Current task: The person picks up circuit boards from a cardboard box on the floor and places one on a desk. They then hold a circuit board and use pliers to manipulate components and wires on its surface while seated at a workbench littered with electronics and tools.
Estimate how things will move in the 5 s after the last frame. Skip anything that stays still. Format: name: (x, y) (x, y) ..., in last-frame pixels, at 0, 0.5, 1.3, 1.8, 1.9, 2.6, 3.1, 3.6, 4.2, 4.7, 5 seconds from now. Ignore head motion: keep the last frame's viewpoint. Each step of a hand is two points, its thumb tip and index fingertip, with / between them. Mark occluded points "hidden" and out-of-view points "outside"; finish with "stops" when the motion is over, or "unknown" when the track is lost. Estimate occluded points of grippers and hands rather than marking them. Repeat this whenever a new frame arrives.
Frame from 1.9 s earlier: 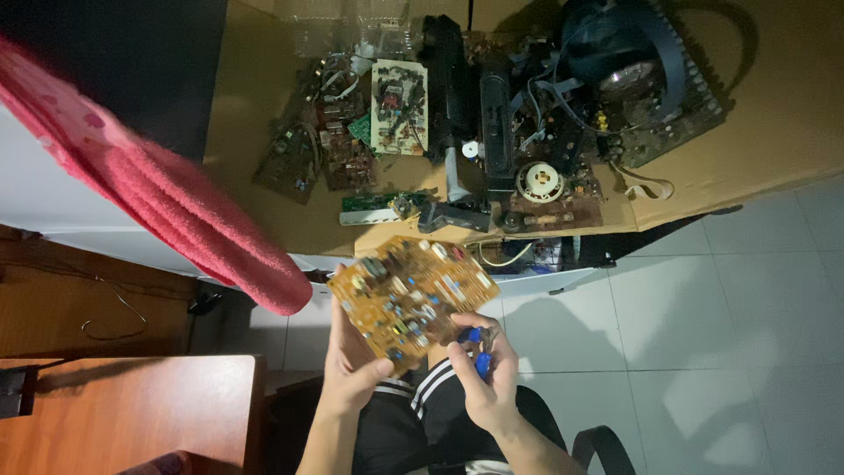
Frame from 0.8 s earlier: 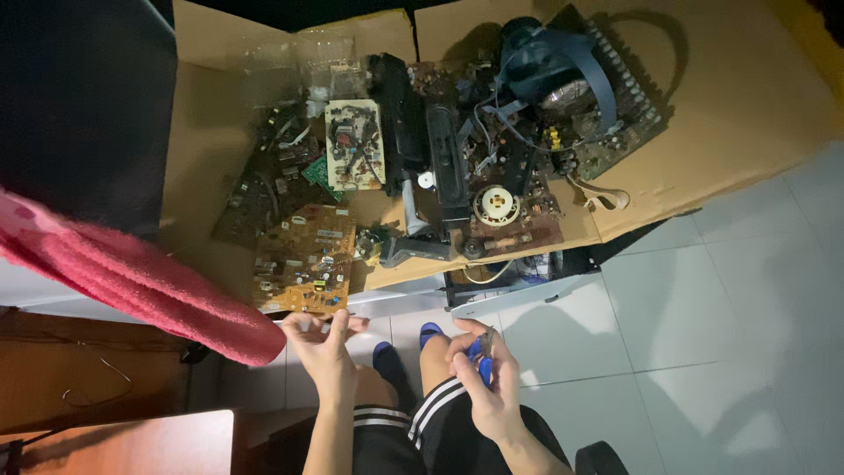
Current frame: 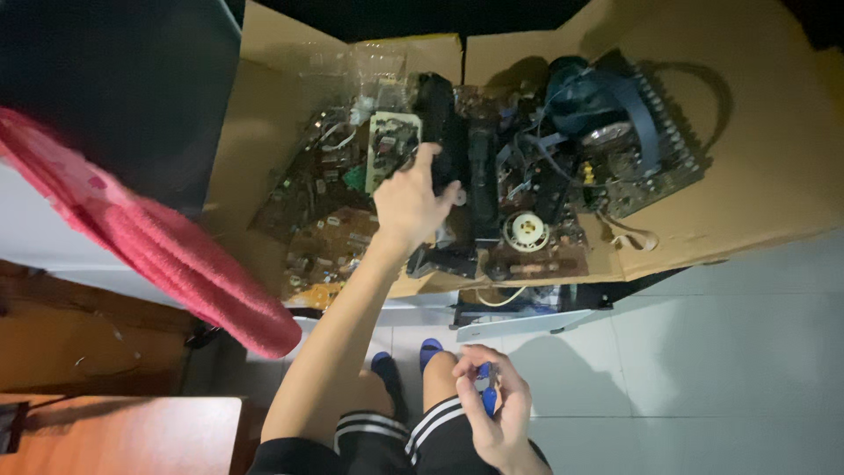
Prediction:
blue-handled cutting pliers: (487, 387) (479, 380) (478, 320) (463, 319) (462, 319) (479, 332) (488, 330) (483, 326) (454, 312) (463, 297) (458, 280)
long black plastic housing: (438, 125) (432, 124) (343, 155) (317, 158) (318, 158) (305, 161) stops
cream circuit board with green underside: (392, 145) (392, 145) (392, 145) (392, 145) (392, 145) (397, 151) (396, 121) (348, 111) (348, 217) (358, 239) (405, 209)
clear plastic clamshell container: (353, 79) (353, 79) (283, 68) (355, 53) (398, 58) stops
left hand: (455, 183)/(435, 155) (445, 163)/(421, 136) (319, 193)/(321, 160) (320, 207)/(295, 174) (322, 208)/(293, 172) (427, 192)/(388, 122) (418, 174)/(359, 98) (399, 133)/(310, 93) (403, 246)/(320, 205) (404, 264)/(336, 214) (406, 266)/(381, 187)
right hand: (464, 379)/(464, 355) (458, 375)/(456, 351) (459, 317)/(456, 291) (441, 316)/(439, 289) (440, 316)/(438, 290) (457, 329)/(453, 301) (467, 327)/(464, 300) (462, 324)/(461, 299) (432, 305)/(437, 281) (438, 290)/(444, 268) (436, 273)/(442, 249)

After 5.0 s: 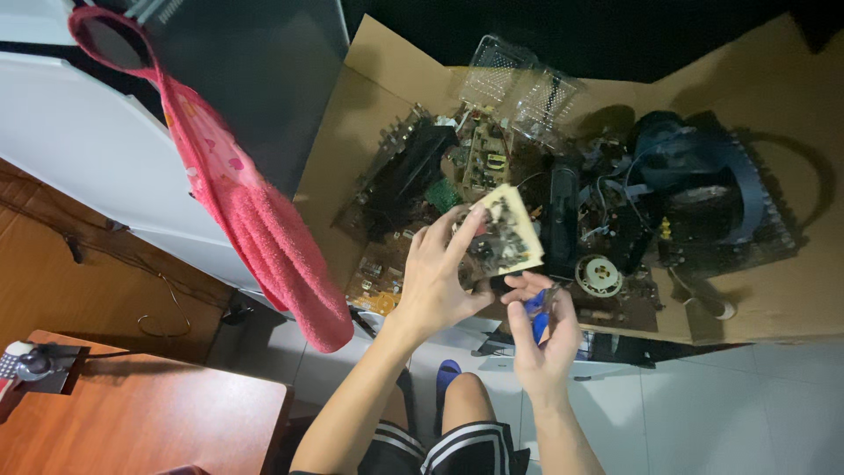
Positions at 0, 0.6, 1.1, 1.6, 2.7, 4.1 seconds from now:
blue-handled cutting pliers: (538, 313) (565, 320) (559, 308) (549, 324) (509, 334) (499, 344)
cream circuit board with green underside: (498, 234) (549, 257) (549, 250) (542, 262) (505, 268) (505, 268)
left hand: (481, 288)/(480, 209) (522, 297)/(512, 238) (502, 293)/(485, 234) (467, 277)/(467, 233) (484, 212)/(487, 200) (486, 181)/(475, 156)
right hand: (518, 302)/(524, 279) (573, 295)/(593, 270) (573, 276)/(584, 264) (559, 306)/(573, 293) (503, 311)/(495, 304) (486, 334)/(478, 327)

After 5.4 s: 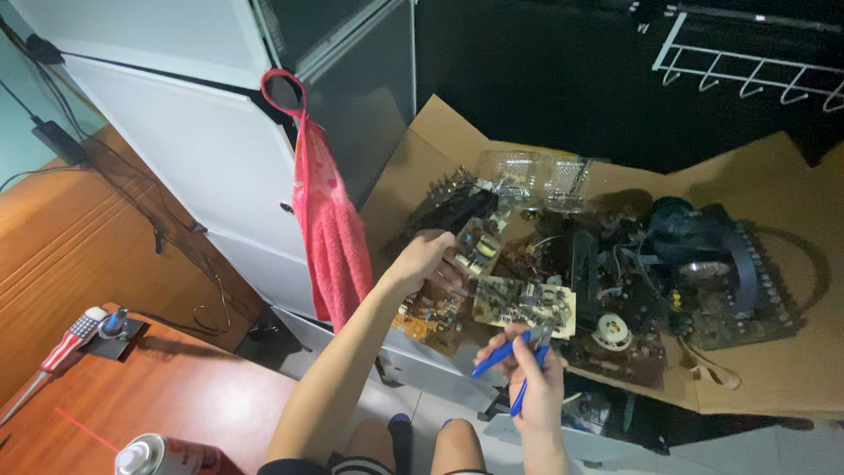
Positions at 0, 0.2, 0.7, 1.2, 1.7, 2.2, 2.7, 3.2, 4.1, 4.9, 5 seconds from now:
blue-handled cutting pliers: (518, 359) (523, 340) (485, 354) (470, 427) (449, 463) outside outside outside outside outside outside
tan circuit board with yellow transformer: (477, 247) (476, 254) (454, 289) (408, 389) (335, 465) outside outside outside outside outside outside
left hand: (451, 246)/(456, 251) (456, 252)/(452, 259) (429, 297)/(421, 296) (362, 399)/(364, 410) outside outside outside outside outside outside outside
right hand: (518, 341)/(506, 331) (515, 318)/(506, 312) (477, 331)/(474, 320) (448, 409)/(456, 377) (418, 463)/(446, 409) outside/(389, 466) outside/(356, 448) outside outside outside outside

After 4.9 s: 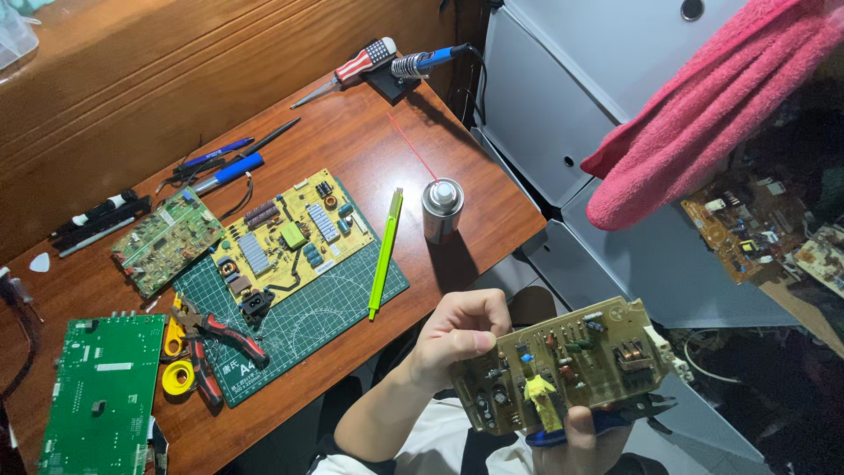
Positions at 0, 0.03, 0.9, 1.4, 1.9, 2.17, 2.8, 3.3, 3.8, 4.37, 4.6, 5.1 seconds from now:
blue-handled cutting pliers: (607, 421) (607, 421) (597, 402) (642, 326) (648, 377) (657, 362) (659, 358) (655, 358) (654, 353) (631, 335) (620, 332) (622, 330)
tan circuit board with yellow transformer: (558, 369) (558, 369) (558, 351) (557, 314) (540, 318) (539, 329) (542, 331) (541, 331) (540, 329) (528, 320) (527, 311) (528, 310)
left hand: (491, 339)/(490, 342) (491, 339)/(490, 342) (486, 326)/(485, 328) (526, 362)/(519, 355) (534, 379)/(539, 352) (551, 390)/(550, 395) (561, 390)/(554, 399) (561, 383)/(558, 391) (559, 379)/(563, 377) (558, 370)/(551, 369) (549, 358)/(545, 360) (548, 354)/(547, 353)
right hand: (605, 397)/(613, 345) (614, 393)/(612, 348) (579, 394)/(616, 333) (645, 340)/(624, 301) (644, 387)/(625, 343) (653, 373)/(627, 332) (661, 370)/(638, 330) (656, 364)/(644, 324) (658, 356)/(634, 322) (635, 336)/(629, 307) (626, 330)/(599, 292) (628, 325)/(596, 305)

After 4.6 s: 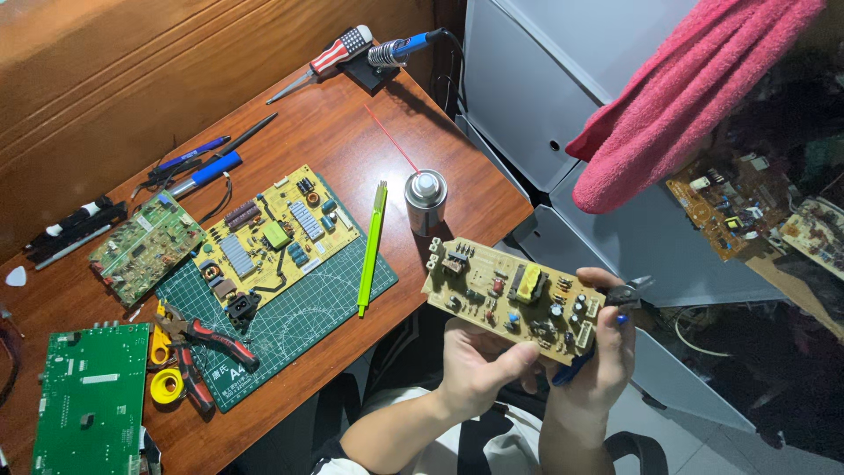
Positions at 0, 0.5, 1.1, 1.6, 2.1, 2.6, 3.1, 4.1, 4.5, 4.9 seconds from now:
blue-handled cutting pliers: (608, 317) (610, 314) (639, 335) (639, 338) (634, 360) (625, 403) (609, 367) (585, 337) (584, 332) (598, 332)
tan circuit board with yellow transformer: (514, 300) (515, 298) (533, 312) (535, 311) (543, 300) (542, 303) (528, 289) (507, 281) (503, 280) (509, 296)
left hand: (539, 346)/(535, 348) (537, 342)/(536, 341) (543, 364)/(544, 353) (543, 364)/(545, 353) (532, 350)/(541, 333) (511, 340)/(516, 323) (504, 312)/(510, 273) (509, 300)/(521, 259) (503, 302)/(522, 260) (512, 347)/(499, 238)
right hand: (613, 314)/(586, 277) (615, 310)/(583, 290) (637, 345)/(610, 325) (635, 344)/(616, 326) (621, 354)/(619, 339) (595, 393)/(613, 382) (578, 360)/(598, 348) (568, 329)/(570, 313) (564, 325)/(565, 310) (581, 328)/(577, 314)

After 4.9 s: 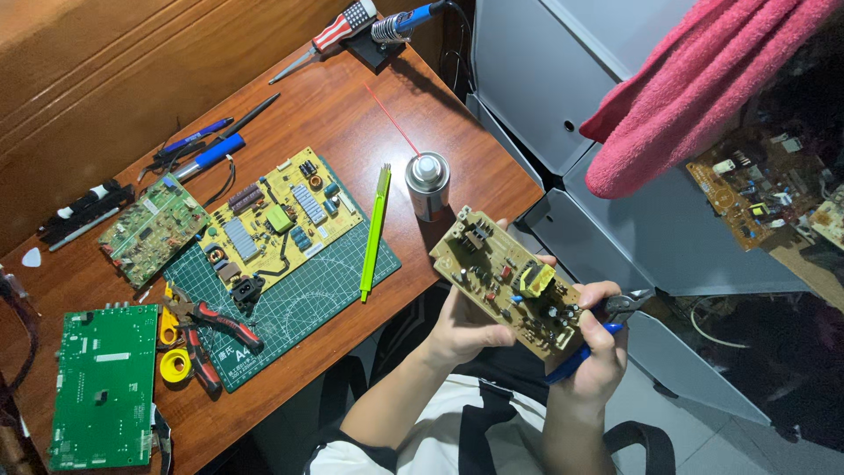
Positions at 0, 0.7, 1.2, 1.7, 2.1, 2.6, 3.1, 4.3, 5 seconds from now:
blue-handled cutting pliers: (603, 322) (602, 318) (598, 315) (551, 300) (504, 335) (455, 396) (408, 393) (412, 352) (347, 395)
tan circuit board with yellow transformer: (510, 284) (507, 287) (503, 295) (455, 293) (387, 317) (321, 363) (257, 407) (234, 398) (211, 407)
left hand: (511, 336)/(502, 223) (511, 335)/(489, 235) (517, 347)/(508, 281) (504, 340)/(423, 245) (430, 348)/(346, 278) (369, 399)/(270, 335) (307, 437)/(209, 378) (270, 427)/(192, 369) (254, 436)/(163, 376)
right hand: (585, 318)/(582, 303) (588, 315)/(582, 298) (586, 312)/(581, 291) (551, 282)/(544, 283) (487, 348)/(484, 325) (435, 446)/(430, 397) (390, 424)/(371, 365) (402, 370)/(390, 345) (336, 405)/(292, 369)

